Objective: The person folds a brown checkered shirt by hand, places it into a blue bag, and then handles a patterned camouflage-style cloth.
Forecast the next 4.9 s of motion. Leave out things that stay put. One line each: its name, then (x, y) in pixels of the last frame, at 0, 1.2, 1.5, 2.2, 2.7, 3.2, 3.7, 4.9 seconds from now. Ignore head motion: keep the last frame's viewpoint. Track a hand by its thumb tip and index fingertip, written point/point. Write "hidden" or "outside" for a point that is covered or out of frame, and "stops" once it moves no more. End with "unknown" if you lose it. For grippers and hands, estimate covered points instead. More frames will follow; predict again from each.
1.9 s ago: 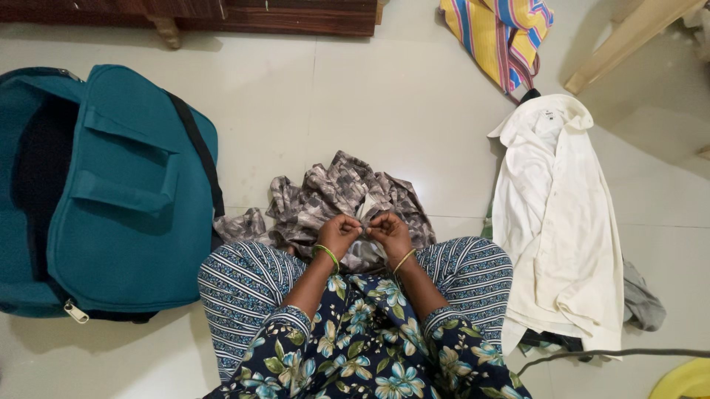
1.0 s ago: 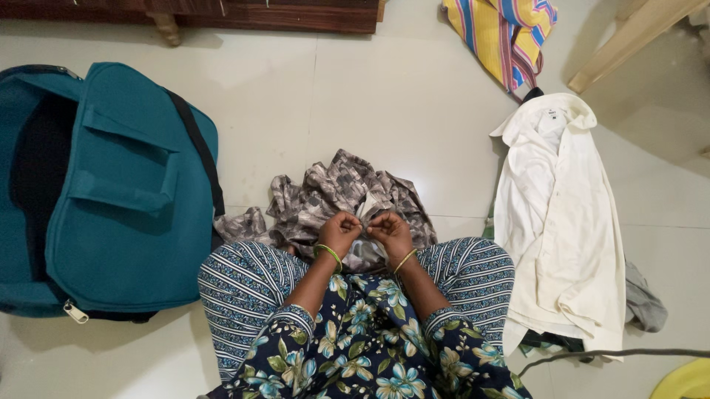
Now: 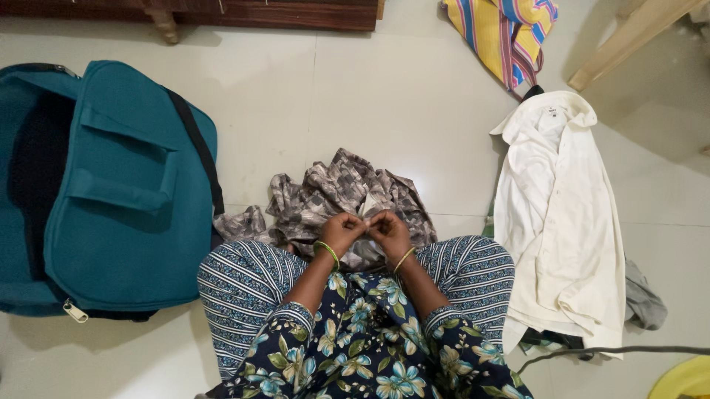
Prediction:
left hand: (366, 225)/(360, 226) (360, 221)/(359, 223) (359, 221)/(356, 222) (360, 222)/(356, 221) (359, 222)/(352, 214) (362, 224)/(352, 211) (358, 221)/(351, 208) (343, 228)/(348, 225)

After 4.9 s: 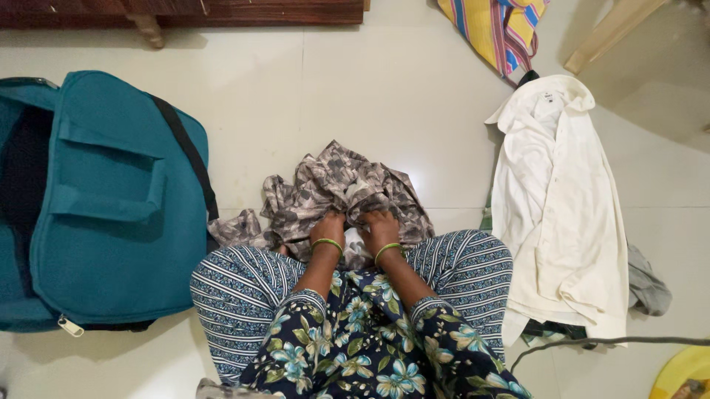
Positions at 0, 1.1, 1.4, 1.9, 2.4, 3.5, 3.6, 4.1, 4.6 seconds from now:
left hand: (337, 225)/(341, 222) (341, 218)/(342, 215) (342, 220)/(343, 215) (350, 227)/(348, 218) (357, 228)/(356, 220) (354, 224)/(350, 221) stops
right hand: (361, 232)/(360, 218) (364, 222)/(366, 219) (371, 221)/(372, 213) (368, 227)/(373, 216) stops

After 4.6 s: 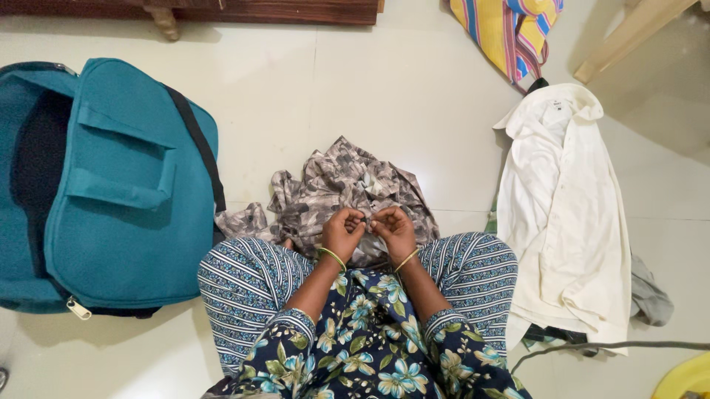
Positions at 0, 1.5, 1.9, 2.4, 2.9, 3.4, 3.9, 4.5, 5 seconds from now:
left hand: (363, 224)/(360, 217) (363, 221)/(360, 222) (363, 221)/(359, 223) (364, 220)/(361, 220) (363, 219)/(363, 215) (349, 223)/(346, 213) (332, 214)/(326, 207) (355, 213)/(355, 207) (343, 208)/(346, 200)
right hand: (373, 224)/(379, 218) (367, 229)/(373, 220) (367, 229)/(373, 220) (371, 226)/(379, 217) (375, 219)/(379, 211) (373, 202)/(380, 193) (382, 180)/(387, 170) (402, 201)/(406, 194) (390, 212)/(393, 205)

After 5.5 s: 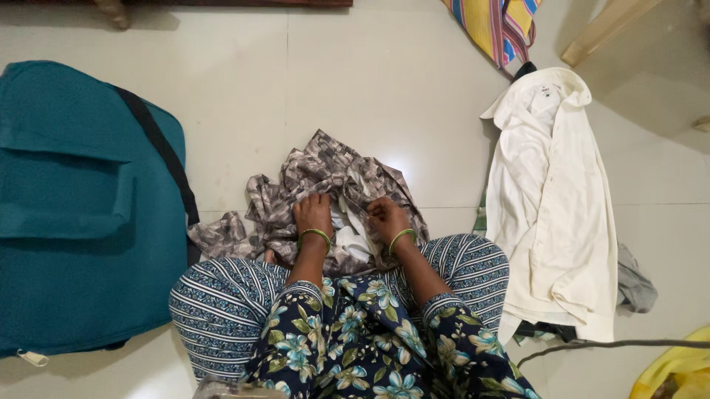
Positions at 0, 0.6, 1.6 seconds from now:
left hand: (321, 214)/(325, 197) (320, 215)/(319, 198) (335, 218)/(335, 213)

